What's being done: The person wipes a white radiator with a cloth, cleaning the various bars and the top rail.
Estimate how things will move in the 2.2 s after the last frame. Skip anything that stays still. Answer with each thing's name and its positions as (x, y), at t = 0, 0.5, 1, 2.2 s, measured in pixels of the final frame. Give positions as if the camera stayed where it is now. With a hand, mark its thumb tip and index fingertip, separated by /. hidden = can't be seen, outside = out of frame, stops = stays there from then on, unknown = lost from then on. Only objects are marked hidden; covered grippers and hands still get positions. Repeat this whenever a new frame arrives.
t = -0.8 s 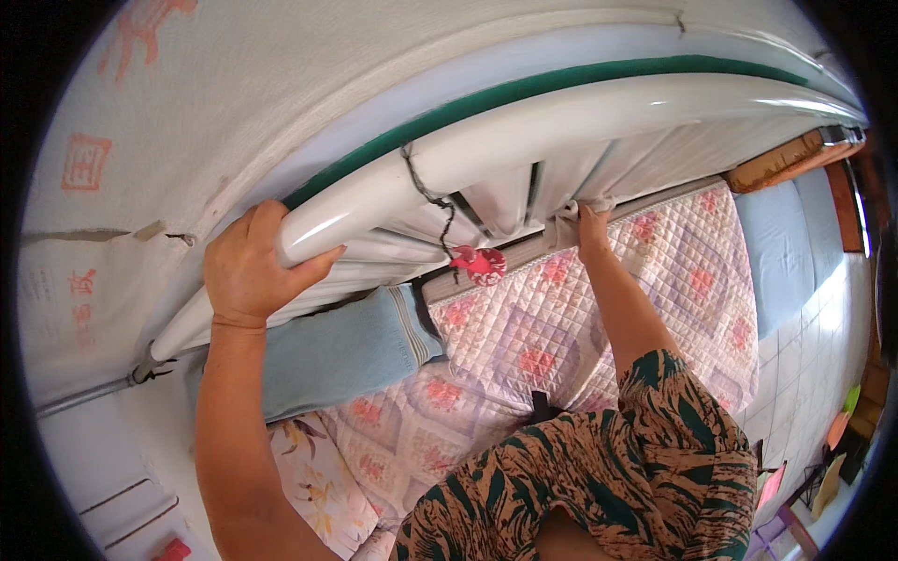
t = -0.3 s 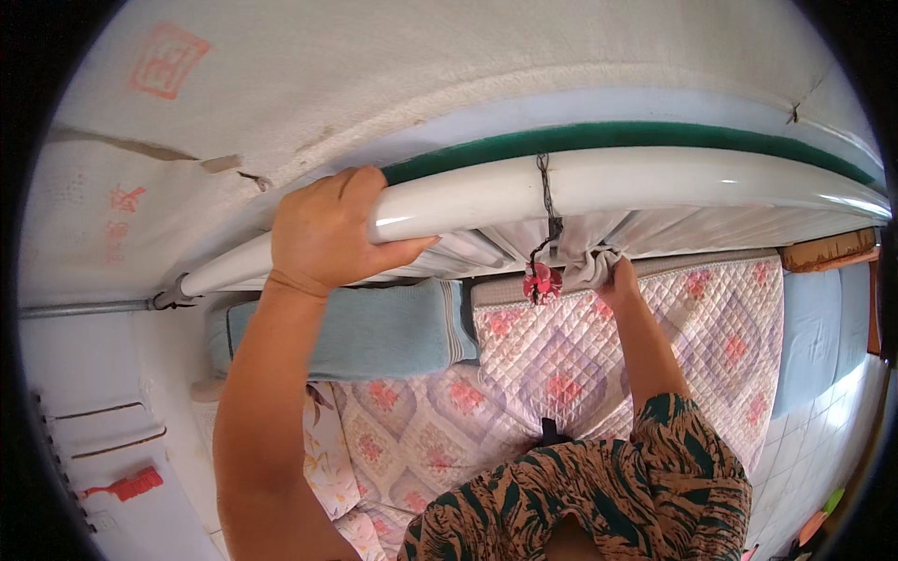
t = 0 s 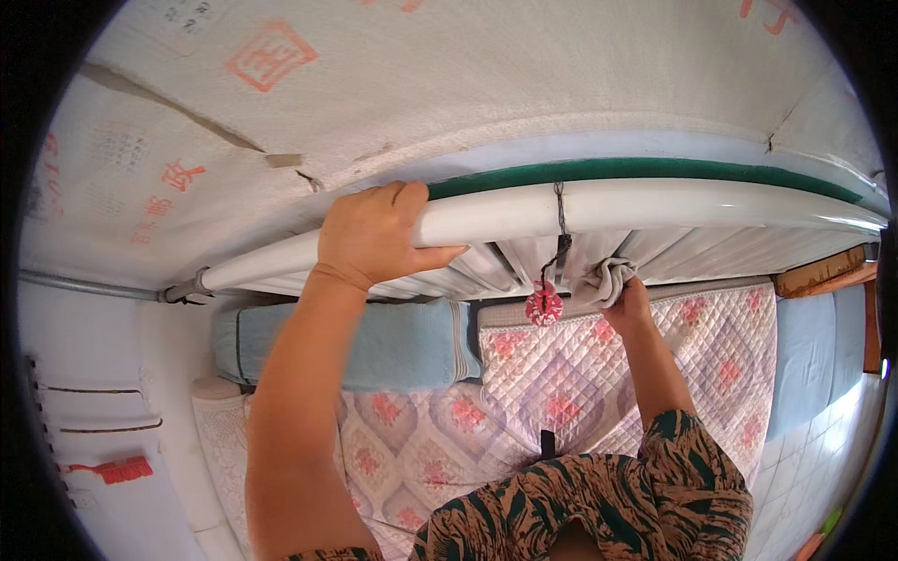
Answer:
light grey cleaning cloth: (605, 282) (663, 282) (629, 180) (322, 233)
left hand: (457, 245)/(416, 208) (464, 235)/(421, 197) (472, 227)/(428, 184) (450, 529)/(444, 528)
right hand: (620, 266)/(604, 259) (658, 303)/(674, 270) (653, 227)/(639, 174) (330, 237)/(287, 226)

